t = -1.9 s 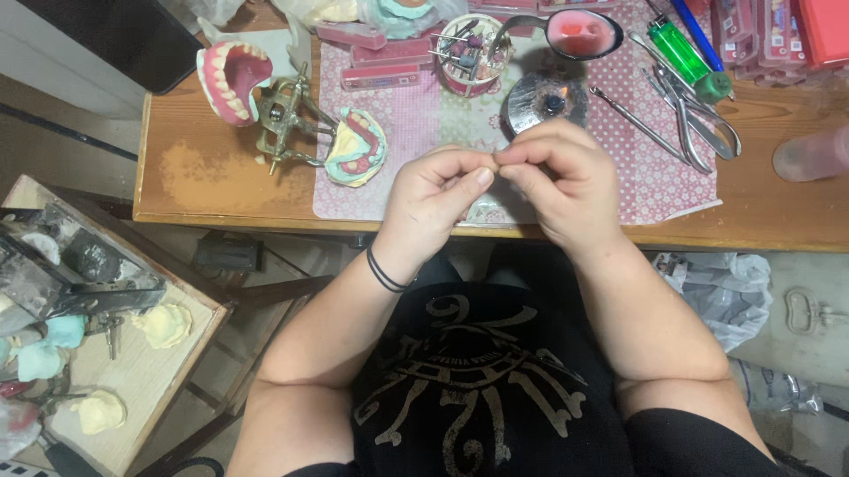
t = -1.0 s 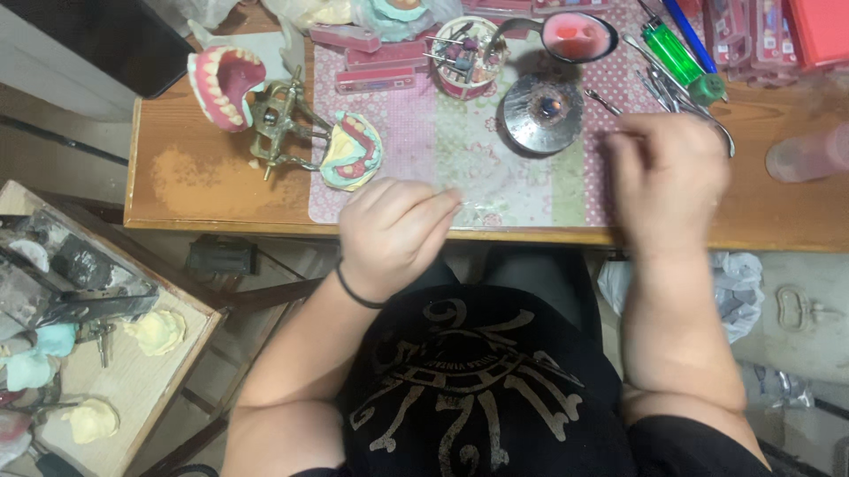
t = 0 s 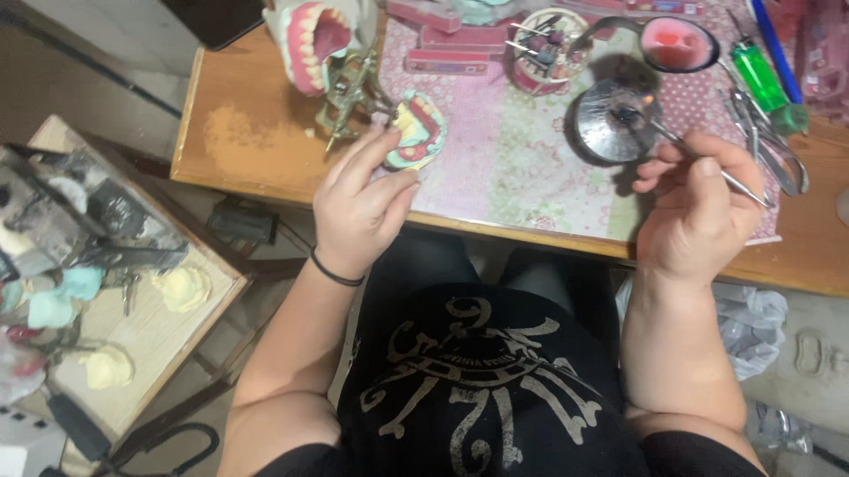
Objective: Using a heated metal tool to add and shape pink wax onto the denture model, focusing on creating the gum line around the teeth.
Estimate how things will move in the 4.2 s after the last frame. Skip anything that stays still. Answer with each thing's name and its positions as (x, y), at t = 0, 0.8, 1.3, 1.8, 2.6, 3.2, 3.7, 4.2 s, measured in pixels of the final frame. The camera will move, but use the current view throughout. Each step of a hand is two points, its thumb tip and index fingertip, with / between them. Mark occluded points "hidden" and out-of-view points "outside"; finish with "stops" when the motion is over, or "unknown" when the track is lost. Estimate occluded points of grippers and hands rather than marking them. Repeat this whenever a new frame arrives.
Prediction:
metal wax carving tool: (702, 159) (713, 153) (729, 146) (735, 143) (733, 145) (723, 144) (580, 158) (449, 170)
brass articulator with denture models: (353, 95) (367, 110) (369, 106) (368, 104) (368, 105) (370, 108) (371, 103) (361, 97)
left hand: (415, 179)/(415, 177) (435, 177)/(435, 177) (436, 174)/(437, 173) (436, 174)/(437, 174) (435, 173)/(436, 173) (435, 174)/(435, 176) (435, 176)/(432, 176) (430, 171)/(431, 169)
right hand: (701, 159)/(693, 142) (710, 168)/(694, 157) (708, 168)/(694, 157) (709, 166)/(693, 155) (708, 169)/(694, 157) (708, 168)/(693, 157) (625, 202)/(606, 179) (457, 226)/(447, 189)

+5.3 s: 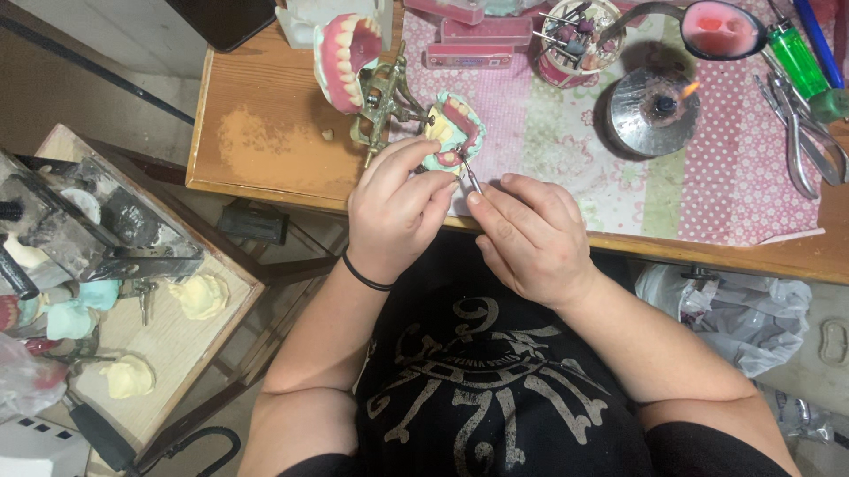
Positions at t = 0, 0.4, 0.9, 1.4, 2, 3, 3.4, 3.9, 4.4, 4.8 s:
metal wax carving tool: (478, 189) (478, 192) (479, 191) (478, 196) (488, 199) (798, 87) (773, 122) (745, 162) stops
small wire clasp: hidden hidden hidden hidden hidden hidden (500, 187) (491, 196) (461, 166) (455, 167)
left hand: (450, 173)/(451, 176) (451, 173)/(451, 175) (450, 173)/(450, 176) (451, 174)/(451, 177) (450, 177)/(449, 178) (440, 191)/(440, 191) (489, 179)/(492, 176) (484, 187)/(483, 188) (434, 172)/(434, 158) (449, 168)/(452, 154)
right hand: (479, 236)/(468, 198) (477, 241)/(468, 203) (482, 232)/(470, 199) (482, 234)/(466, 203) (495, 230)/(475, 201) (782, 126)/(782, 109) (683, 156)/(688, 166) (497, 202)/(498, 198) (470, 167)/(474, 170) (469, 167)/(475, 172)

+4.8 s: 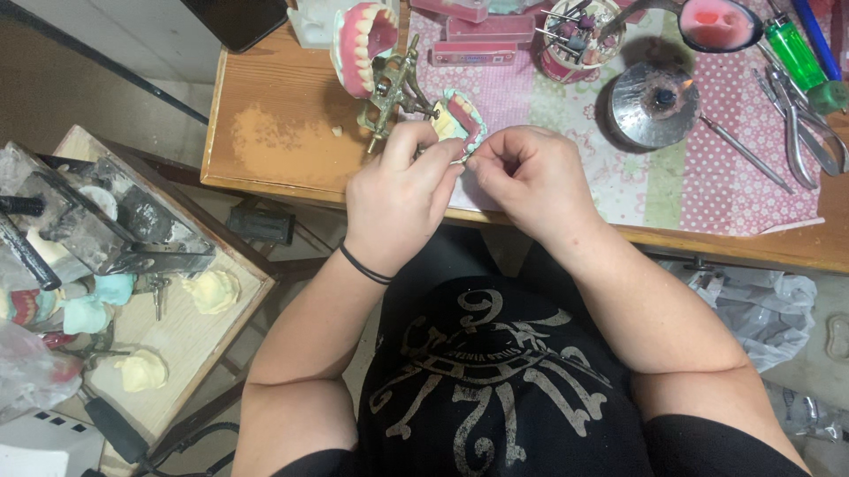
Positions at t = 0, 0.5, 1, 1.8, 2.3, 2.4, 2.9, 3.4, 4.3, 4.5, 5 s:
right hand: (475, 162)/(481, 167) (478, 159)/(491, 139) (482, 150)/(484, 118) (475, 155)/(469, 140) stops

